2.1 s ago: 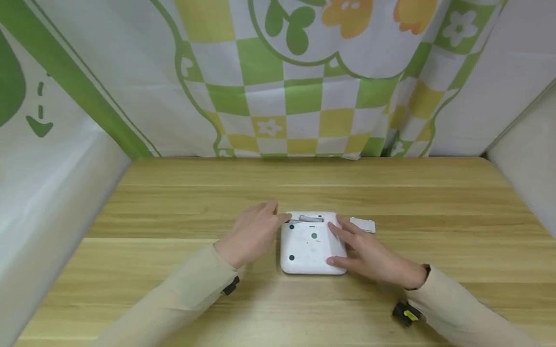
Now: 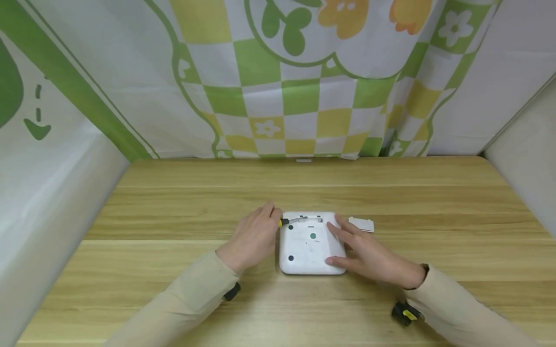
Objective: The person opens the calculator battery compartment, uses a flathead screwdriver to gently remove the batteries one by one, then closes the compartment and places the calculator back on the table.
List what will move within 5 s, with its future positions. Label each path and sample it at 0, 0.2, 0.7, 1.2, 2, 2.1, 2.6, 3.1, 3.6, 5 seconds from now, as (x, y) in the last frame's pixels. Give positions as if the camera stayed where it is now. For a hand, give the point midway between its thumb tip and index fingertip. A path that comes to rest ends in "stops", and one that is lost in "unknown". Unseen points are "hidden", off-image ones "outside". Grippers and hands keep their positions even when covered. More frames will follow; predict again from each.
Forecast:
yellow-handled screwdriver: (283, 222) (281, 225) (278, 229) (270, 229) (251, 223) (250, 225) (241, 229) (239, 230) (238, 231) (235, 239)
left hand: (267, 224) (266, 225) (266, 229) (256, 234) (241, 234) (240, 235) (234, 237) (232, 236) (233, 234) (288, 237)

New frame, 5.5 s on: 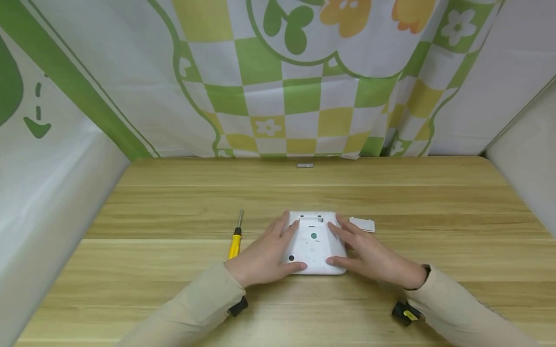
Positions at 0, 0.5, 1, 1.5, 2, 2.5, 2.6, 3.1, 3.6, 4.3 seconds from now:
white battery cover: (363, 225) (363, 225) (363, 225) (360, 227) (358, 224) (357, 224) (357, 224) (353, 220) (340, 217) (316, 222)
right hand: (320, 240) (320, 240) (323, 238) (340, 227) (344, 227) (346, 226) (346, 226) (343, 222) (329, 219) (305, 225)

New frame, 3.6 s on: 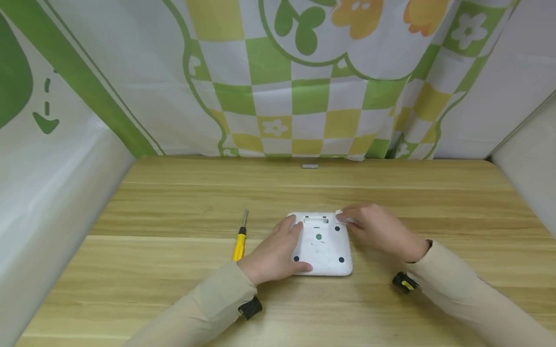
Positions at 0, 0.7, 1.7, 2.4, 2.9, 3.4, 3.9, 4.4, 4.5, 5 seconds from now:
white battery cover: (347, 219) (322, 223) (312, 222) stops
right hand: (335, 220) (311, 225) (303, 225) (304, 223) (308, 226) (313, 231) (313, 231) (314, 233) (315, 233) (322, 234)

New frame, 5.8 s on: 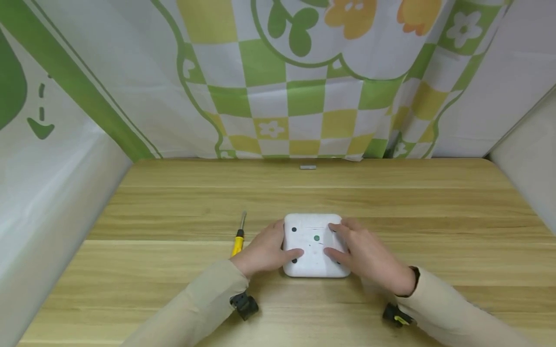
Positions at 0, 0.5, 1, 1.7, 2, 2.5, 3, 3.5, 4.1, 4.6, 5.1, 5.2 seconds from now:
white calculator: (316, 246) (317, 244) (318, 240) (318, 234) (317, 230) (316, 228) (313, 226) (315, 228) (318, 231) (318, 229) (314, 231) (314, 232)
left hand: (290, 236) (290, 234) (286, 222) (287, 220) (298, 218) (303, 225) (301, 218) (299, 216) (295, 221) (290, 223) (284, 224) (284, 224)
right hand: (320, 237) (320, 235) (318, 229) (314, 221) (311, 215) (308, 210) (309, 211) (313, 212) (324, 216) (332, 216) stops

